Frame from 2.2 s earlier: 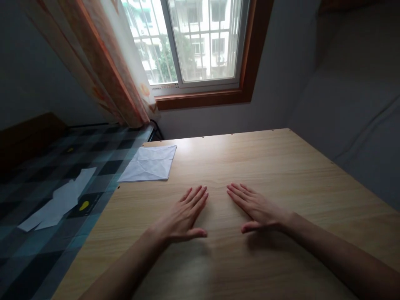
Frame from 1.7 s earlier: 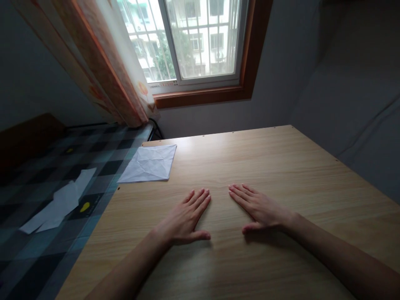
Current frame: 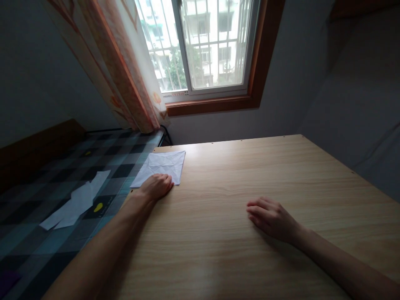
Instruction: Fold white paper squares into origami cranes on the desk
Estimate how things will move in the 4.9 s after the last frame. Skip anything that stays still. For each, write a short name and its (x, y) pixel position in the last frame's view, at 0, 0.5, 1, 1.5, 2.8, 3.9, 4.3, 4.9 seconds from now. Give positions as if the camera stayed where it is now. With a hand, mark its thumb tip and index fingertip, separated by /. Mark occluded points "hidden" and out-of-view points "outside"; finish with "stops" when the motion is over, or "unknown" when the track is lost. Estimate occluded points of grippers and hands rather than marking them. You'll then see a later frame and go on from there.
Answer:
creased white paper square: (161, 167) (163, 167) (166, 165) (212, 165) (232, 197) (236, 199) (235, 200) (234, 197)
left hand: (174, 183)/(169, 185) (173, 185)/(170, 187) (176, 179)/(166, 184) (203, 174)/(201, 175) (232, 220)/(223, 188) (216, 232)/(217, 189) (221, 240)/(224, 204) (210, 219)/(219, 205)
right hand: (253, 216)/(248, 215) (253, 215)/(248, 215) (253, 215)/(249, 215) (250, 200)/(252, 180) (228, 212)/(225, 183) (261, 221)/(252, 185) (256, 235)/(247, 204) (270, 238)/(253, 200)

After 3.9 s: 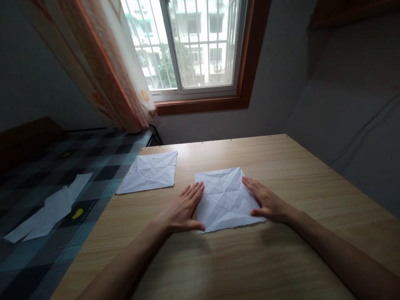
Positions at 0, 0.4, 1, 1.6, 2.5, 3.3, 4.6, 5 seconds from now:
creased white paper square: (224, 198) (223, 200) (223, 196) (222, 189) (220, 188) (221, 189) (216, 189) (213, 187)
left hand: (205, 232)/(206, 189) (210, 240)/(214, 203) (199, 220)/(208, 205) (194, 194)/(186, 173) (221, 199)/(218, 181) (210, 196)/(202, 178) (221, 212)/(222, 194) (216, 203)/(217, 203)
right hand: (248, 218)/(240, 184) (244, 232)/(235, 202) (257, 234)/(241, 198) (248, 194)/(246, 185) (223, 197)/(220, 178) (238, 198)/(233, 180) (239, 206)/(235, 208) (237, 202)/(228, 193)

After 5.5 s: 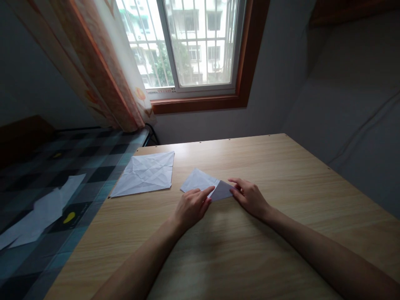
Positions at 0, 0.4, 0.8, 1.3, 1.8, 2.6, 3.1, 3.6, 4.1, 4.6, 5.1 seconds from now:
creased white paper square: (208, 186) (208, 186) (207, 187) (208, 187) (207, 188) (207, 188) (204, 188) (207, 174) (214, 198) (216, 197) (216, 193)
left hand: (210, 198)/(214, 190) (209, 197)/(214, 194) (207, 202)/(218, 191) (209, 202)/(217, 190) (210, 203)/(216, 190) (212, 207)/(211, 201) (210, 201)/(209, 206) (199, 178)/(196, 180) (205, 191)/(202, 179) (207, 205)/(214, 199) (210, 203)/(215, 187)
right hand: (233, 189)/(228, 182) (231, 189)/(225, 185) (235, 190)/(229, 189) (220, 222)/(217, 191) (230, 233)/(220, 200) (239, 214)/(233, 198) (236, 196)/(231, 194) (228, 199)/(228, 181) (229, 203)/(219, 202) (230, 205)/(227, 203) (226, 194)/(228, 188)

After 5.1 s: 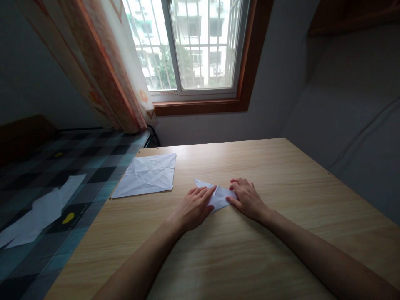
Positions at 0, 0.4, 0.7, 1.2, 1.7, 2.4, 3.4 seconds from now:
left hand: (212, 206)/(217, 189) (210, 210)/(220, 197) (212, 211)/(221, 195) (214, 212)/(220, 195) (216, 210)/(221, 196) (214, 207)/(216, 189) (216, 218)/(219, 195)
right hand: (228, 197)/(230, 191) (223, 199)/(214, 188) (216, 215)/(215, 188) (231, 222)/(226, 193) (237, 218)/(233, 196) (218, 209)/(216, 186) (230, 200)/(227, 201)

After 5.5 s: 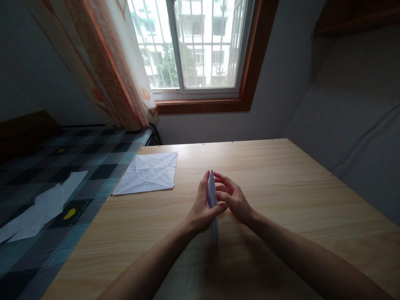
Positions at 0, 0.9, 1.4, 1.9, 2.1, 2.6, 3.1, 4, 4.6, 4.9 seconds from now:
left hand: (225, 203)/(209, 172) (217, 202)/(207, 171) (217, 207)/(212, 173) (206, 197)/(219, 185) (208, 206)/(218, 191) (214, 205)/(216, 188) (218, 211)/(216, 182) (216, 207)/(212, 177) (205, 193)/(208, 176) (217, 221)/(220, 200)
right hand: (216, 194)/(213, 175) (218, 193)/(214, 177) (220, 193)/(218, 180) (229, 191)/(218, 189) (230, 196)/(219, 195) (221, 207)/(220, 192) (224, 229)/(222, 199) (214, 212)/(214, 184) (232, 221)/(228, 194) (225, 211)/(224, 186)

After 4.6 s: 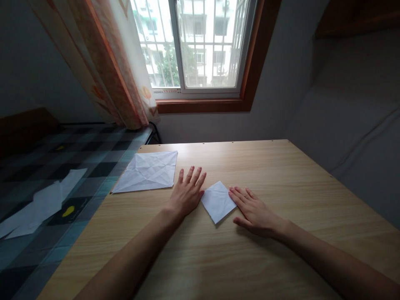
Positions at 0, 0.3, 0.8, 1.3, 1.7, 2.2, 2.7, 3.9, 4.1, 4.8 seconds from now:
creased white paper square: (218, 202) (220, 199) (219, 200) (216, 195) (218, 196) (220, 198) (220, 200) (222, 195) stops
left hand: (204, 193)/(208, 176) (216, 221)/(220, 199) (208, 223)/(211, 197) (218, 232)/(219, 205) (213, 212)/(213, 200) (208, 200)/(212, 200) (207, 192)/(210, 189) (213, 208)/(214, 199) (212, 206)/(214, 199) (214, 215)/(215, 195)
right hand: (232, 221)/(227, 194) (224, 211)/(224, 185) (227, 204)/(222, 184) (225, 214)/(220, 199) (230, 212)/(224, 202) (233, 205)/(227, 204) (234, 199)/(234, 204) (229, 208)/(222, 204) (231, 205)/(227, 198) (234, 203)/(227, 194)

